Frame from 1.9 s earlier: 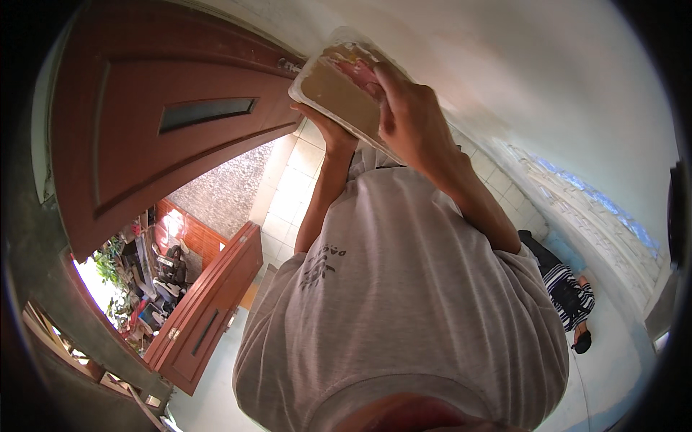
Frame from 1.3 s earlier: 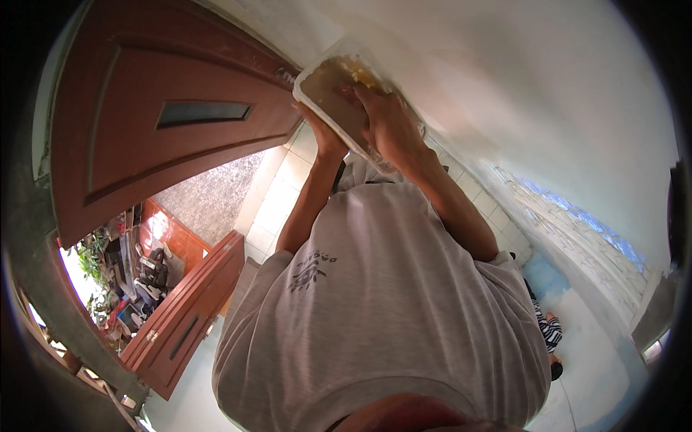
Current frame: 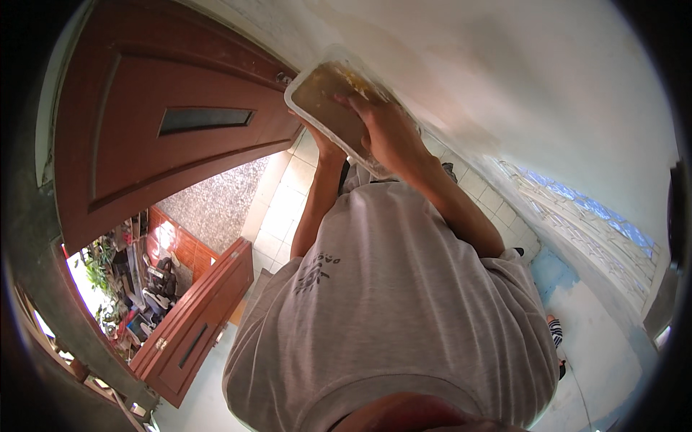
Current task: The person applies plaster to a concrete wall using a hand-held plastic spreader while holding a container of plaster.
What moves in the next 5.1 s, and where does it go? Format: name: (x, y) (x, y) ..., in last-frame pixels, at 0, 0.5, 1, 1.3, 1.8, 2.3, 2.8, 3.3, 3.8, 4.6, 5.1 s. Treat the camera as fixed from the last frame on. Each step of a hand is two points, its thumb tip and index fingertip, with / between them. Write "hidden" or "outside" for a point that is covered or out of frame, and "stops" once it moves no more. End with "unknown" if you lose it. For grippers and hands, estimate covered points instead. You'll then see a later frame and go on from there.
translucent plastic plaster tub: (339, 108) (346, 98) hidden hidden hidden hidden (315, 95) (337, 96) (331, 83) (317, 91) (309, 96)
red plastic spreader: (351, 104) (350, 89) (325, 107) (319, 114) (323, 110) (383, 59) hidden hidden hidden outside hidden
right hand: (364, 126)/(351, 100) (359, 111)/(358, 88) (345, 123)/(339, 106) (340, 127)/(330, 108) (337, 119)/(338, 103) (414, 60)/(404, 49) unknown

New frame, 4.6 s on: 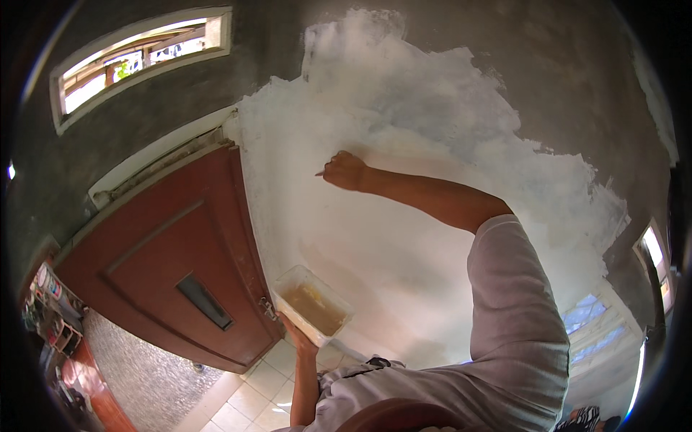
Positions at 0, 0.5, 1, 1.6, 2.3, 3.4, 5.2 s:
translucent plastic plaster tub: (311, 307) (304, 309) (294, 315) (317, 308) (325, 309) (297, 314) (350, 315)
red plastic spreader: (333, 165) (330, 64) (325, 61) (341, 176) (332, 180) (335, 31) (396, 292)
right hand: (332, 182)/(334, 177) (318, 77)/(325, 64) (319, 75)/(302, 62) (345, 184)/(333, 180) (329, 185)/(333, 175) (312, 45)/(318, 30) (406, 293)/(413, 271)

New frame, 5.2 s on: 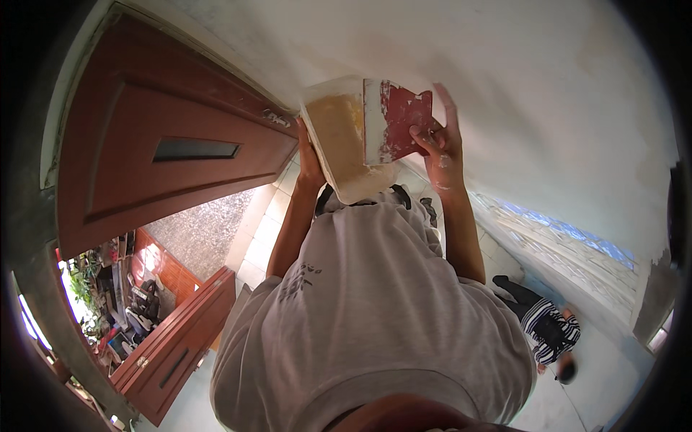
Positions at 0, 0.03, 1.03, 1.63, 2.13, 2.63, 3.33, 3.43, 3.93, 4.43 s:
translucent plastic plaster tub: (344, 140) (343, 140) (353, 133) (372, 174) (377, 180) (383, 174) (383, 179) (382, 182) (379, 197) (378, 200)
red plastic spreader: (397, 122) (398, 121) (425, 131) (438, 141) (429, 137) (423, 127) (419, 127) (420, 130) (413, 130) (408, 122)
left hand: (297, 121)/(331, 109) (298, 121)/(332, 109) (317, 118)/(349, 114) (365, 124)/(384, 137) (370, 128)/(387, 137) (373, 124)/(389, 129) (370, 133)/(383, 136) (369, 135)/(383, 137) (364, 150)/(375, 155) (363, 158)/(373, 164)
right hand: (411, 129)/(429, 91) (412, 129)/(431, 90) (455, 129)/(442, 130) (435, 113)/(441, 98) (414, 116)/(426, 102) (418, 104)/(435, 97) (422, 99)/(440, 105) (424, 102)/(441, 107) (420, 103)/(436, 115) (417, 96)/(428, 108)

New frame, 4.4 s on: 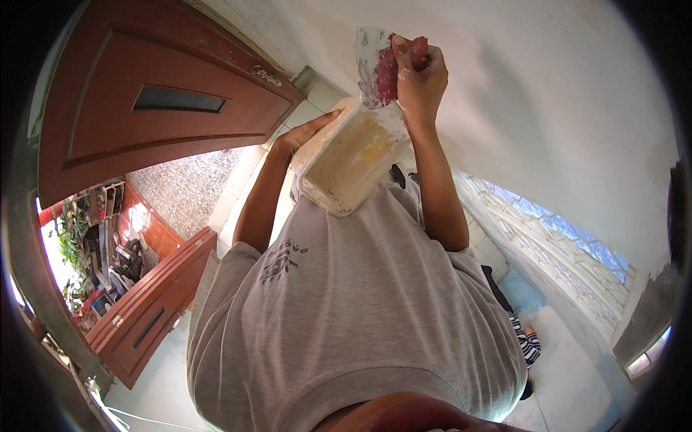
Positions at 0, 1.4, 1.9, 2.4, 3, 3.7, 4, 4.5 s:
translucent plastic plaster tub: (350, 157) (348, 146) (359, 153) (360, 156) (340, 113) (346, 130) (342, 129) (334, 123)
red plastic spreader: (384, 68) (406, 108) (397, 96) (397, 77) (414, 60) (379, 78) (368, 80) (363, 79)
left hand: (337, 109)/(350, 119) (342, 94)/(358, 106) (359, 94)/(374, 103) (361, 102)/(371, 111) (318, 85)/(345, 88) (321, 85)/(345, 89) (316, 85)/(339, 86) (309, 82)/(329, 88)
right hand: (394, 40)/(409, 57) (414, 88)/(422, 72) (395, 74)/(412, 62) (401, 56)/(422, 60) (437, 59)/(447, 62) (396, 78)/(399, 77) (384, 80)/(389, 78) (380, 77)/(383, 76)

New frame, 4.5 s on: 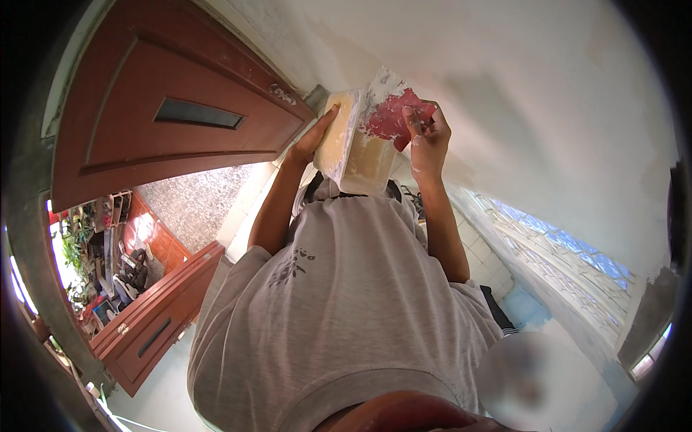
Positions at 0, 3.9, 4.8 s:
translucent plastic plaster tub: (357, 147) (288, 130) (298, 137)
red plastic spreader: (391, 109) outside outside
left hand: (335, 107)/(352, 112) (259, 129)/(281, 114) (268, 139)/(290, 124)
right hand: (407, 109)/(409, 107) outside outside

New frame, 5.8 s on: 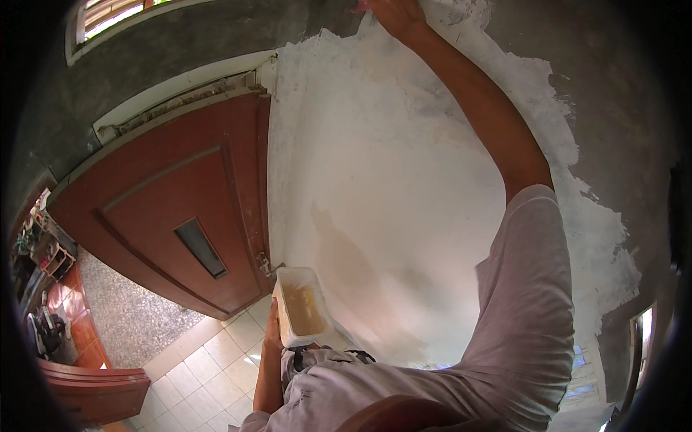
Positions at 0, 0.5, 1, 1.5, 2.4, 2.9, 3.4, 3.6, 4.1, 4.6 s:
translucent plastic plaster tub: (303, 307) (310, 303) (318, 296) (329, 296) (323, 281) (297, 284) (289, 294) (276, 299) (284, 297) (292, 295)
red plastic spreader: (365, 5) (362, 126) (374, 80) outside (392, 86) outside (325, 147) (341, 30) (328, 118) (371, 51)
left hand: (276, 298)/(299, 291) (281, 292)/(304, 287) (290, 288)/(311, 284) (303, 282)/(328, 279) (296, 273)/(318, 268) (270, 279)/(291, 270) (257, 293)/(277, 282) (251, 296)/(270, 284) unknown
right hand: (378, 17)/(370, 6) (359, 134)/(353, 128) (352, 97)/(365, 75) (456, 19)/outside (371, 104)/(382, 81) (365, 3)/outside (326, 148)/(327, 143) (337, 48)/(333, 40) (325, 131)/(325, 124) (340, 60)/(356, 45)

